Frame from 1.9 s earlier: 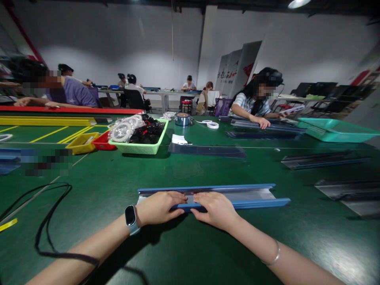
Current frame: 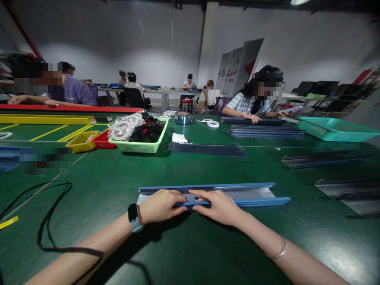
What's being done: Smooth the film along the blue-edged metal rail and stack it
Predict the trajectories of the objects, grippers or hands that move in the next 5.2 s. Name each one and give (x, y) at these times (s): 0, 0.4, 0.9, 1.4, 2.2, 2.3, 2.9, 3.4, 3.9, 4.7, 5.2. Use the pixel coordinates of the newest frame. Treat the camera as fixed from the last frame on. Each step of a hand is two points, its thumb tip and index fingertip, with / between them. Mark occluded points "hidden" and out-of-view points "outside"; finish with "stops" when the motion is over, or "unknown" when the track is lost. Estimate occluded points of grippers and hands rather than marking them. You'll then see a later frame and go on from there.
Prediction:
left hand: (187, 210)/(188, 207) (187, 210)/(192, 204) (186, 209)/(190, 206) (186, 209)/(189, 206) (186, 209)/(189, 207) (186, 209)/(188, 207) (186, 209)/(189, 207) (187, 209)/(190, 206) (187, 209)/(190, 206) (188, 209)/(193, 204) (187, 210)/(195, 201)
right hand: (196, 208)/(189, 191) (194, 208)/(191, 200) (192, 209)/(201, 204) (192, 208)/(202, 203) (192, 208)/(203, 204) (192, 208)/(204, 203) (191, 209)/(205, 203) (192, 210)/(203, 205) (193, 209)/(196, 205) (193, 208)/(190, 199) (193, 209)/(190, 197)

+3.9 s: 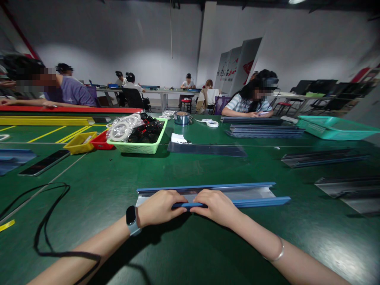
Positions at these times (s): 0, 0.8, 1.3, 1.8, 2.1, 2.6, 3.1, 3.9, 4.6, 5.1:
right hand: (193, 210)/(195, 206) (193, 210)/(189, 200) (192, 210)/(189, 198) (193, 210)/(189, 200) (193, 210)/(192, 200) (193, 210)/(197, 201) (193, 209)/(195, 200) (194, 208)/(194, 202) (195, 204)/(195, 205) (195, 203)/(196, 206)

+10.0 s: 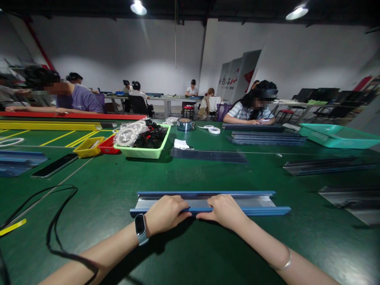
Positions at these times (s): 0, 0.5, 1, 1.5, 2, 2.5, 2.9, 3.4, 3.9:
left hand: (191, 214)/(185, 213) (191, 215)/(186, 214) (191, 215)/(186, 214) (191, 215)/(185, 214) (191, 214)/(185, 214) (191, 214)/(186, 214) (191, 215)/(190, 213) (190, 216)/(194, 207) (190, 215)/(195, 206)
right hand: (198, 216)/(213, 210) (202, 219)/(215, 212) (206, 216)/(218, 211) stops

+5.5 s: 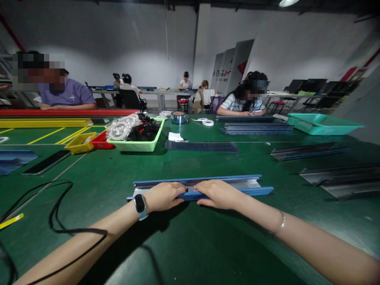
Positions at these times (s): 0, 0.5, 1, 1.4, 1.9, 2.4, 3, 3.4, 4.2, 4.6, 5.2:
blue-edged metal rail: (199, 189) (199, 191) (199, 190) (199, 189) (197, 193) (194, 191) stops
right hand: (199, 203)/(196, 194) (205, 204)/(192, 193) (205, 204)/(192, 195) (203, 202)/(191, 195) (202, 205)/(191, 195) (201, 201)/(195, 194) (208, 187)/(210, 180) (210, 184)/(213, 180) (210, 184)/(209, 179) stops

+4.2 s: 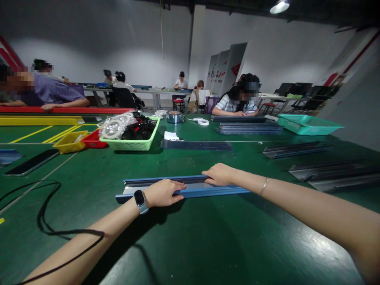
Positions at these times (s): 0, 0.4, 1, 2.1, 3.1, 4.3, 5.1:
left hand: (184, 198)/(188, 190) (183, 198)/(188, 191) (183, 198)/(186, 191) (186, 194)/(192, 186) (185, 196)/(192, 188) (193, 193)/(193, 190) (191, 194)/(196, 187)
right hand: (206, 181)/(205, 176) (206, 183)/(205, 177) (206, 181)/(203, 178) (199, 195)/(200, 184) (196, 194)/(206, 190) (191, 196)/(200, 190) (193, 195)/(189, 185)

